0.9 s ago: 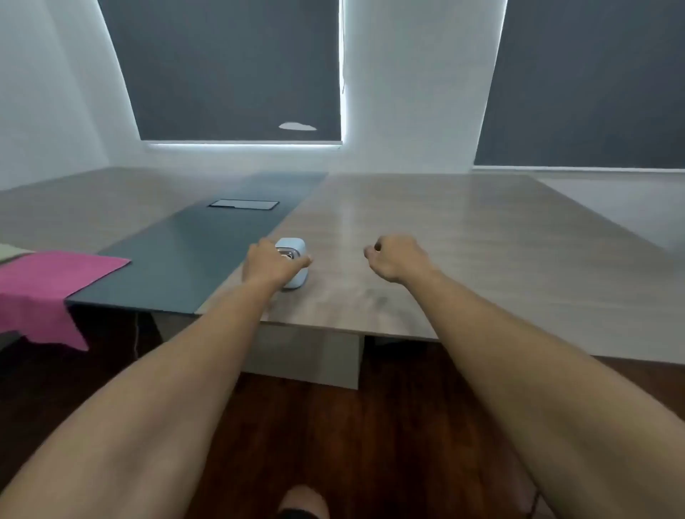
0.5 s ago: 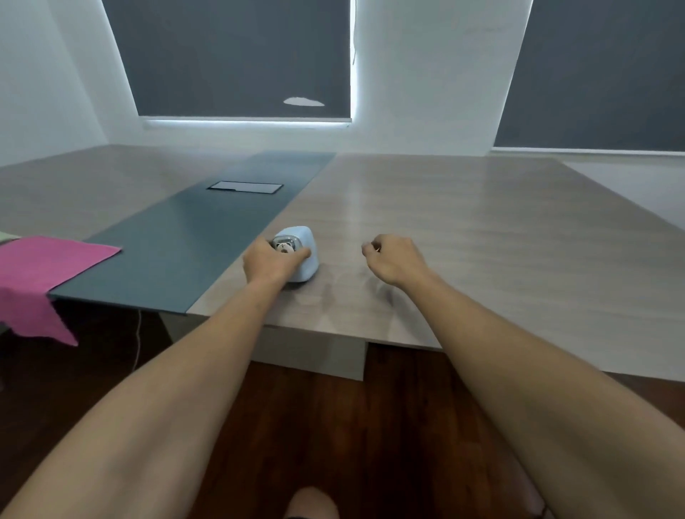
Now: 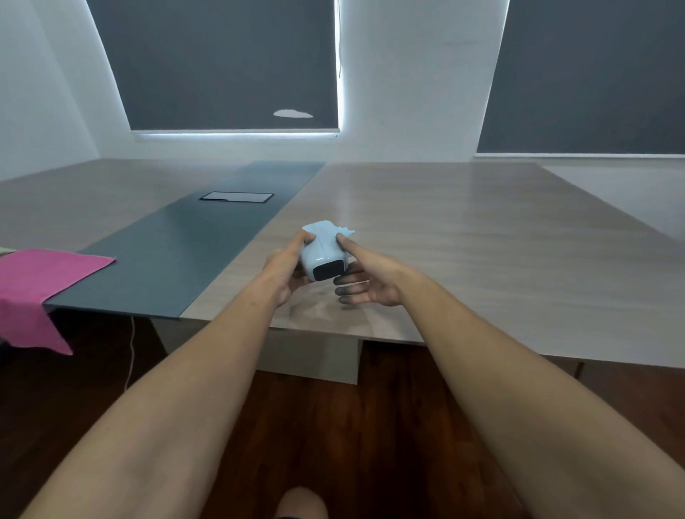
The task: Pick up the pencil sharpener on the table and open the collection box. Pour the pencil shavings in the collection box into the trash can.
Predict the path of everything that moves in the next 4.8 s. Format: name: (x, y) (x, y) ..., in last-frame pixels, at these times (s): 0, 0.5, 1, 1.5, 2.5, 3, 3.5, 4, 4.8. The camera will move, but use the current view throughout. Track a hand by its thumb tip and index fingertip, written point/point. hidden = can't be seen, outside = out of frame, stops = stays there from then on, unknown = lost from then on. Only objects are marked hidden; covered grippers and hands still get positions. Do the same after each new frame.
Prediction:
light blue pencil sharpener: (323, 250) (338, 244) (341, 250) (343, 265) (351, 274) stops
translucent blue shavings collection box: hidden hidden (383, 260) (405, 269) outside outside outside outside outside
left hand: (315, 239)/(317, 247) (330, 234)/(333, 240) (336, 243)/(330, 243) (349, 270)/(322, 249) outside/(648, 295) outside outside outside outside
right hand: (334, 238)/(335, 278) (353, 237)/(350, 257) (392, 250)/(391, 257) (412, 276)/(416, 264) outside outside outside outside outside

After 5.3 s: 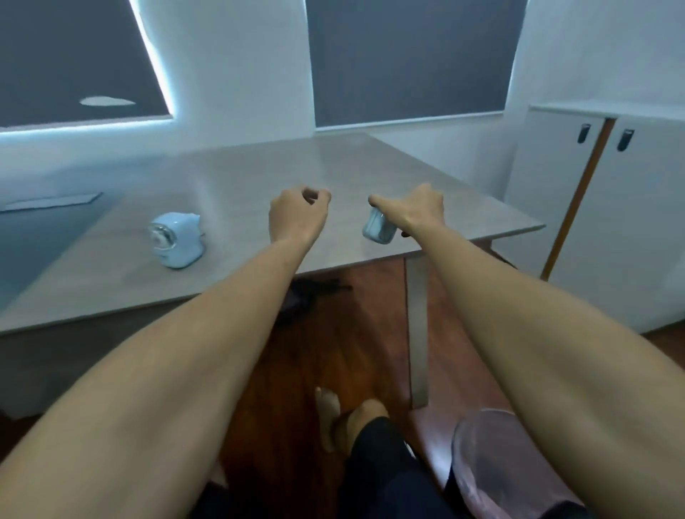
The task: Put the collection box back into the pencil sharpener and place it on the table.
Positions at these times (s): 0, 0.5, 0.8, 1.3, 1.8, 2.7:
light blue pencil sharpener: (177, 239) (177, 239) (169, 234) (170, 218) (171, 216) (112, 247)
translucent blue shavings collection box: (380, 226) (233, 229) (214, 233) (202, 221) hidden hidden
left hand: (325, 189)/(323, 202) (175, 219)/(129, 215) (183, 234)/(150, 231) (164, 216)/(166, 219) (173, 215)/(156, 218) (138, 235)/(81, 242)
right hand: (367, 196)/(392, 215) (228, 207)/(245, 222) (213, 216)/(221, 225) (202, 210)/(204, 218) (190, 214)/(198, 225) (255, 220)/(267, 221)

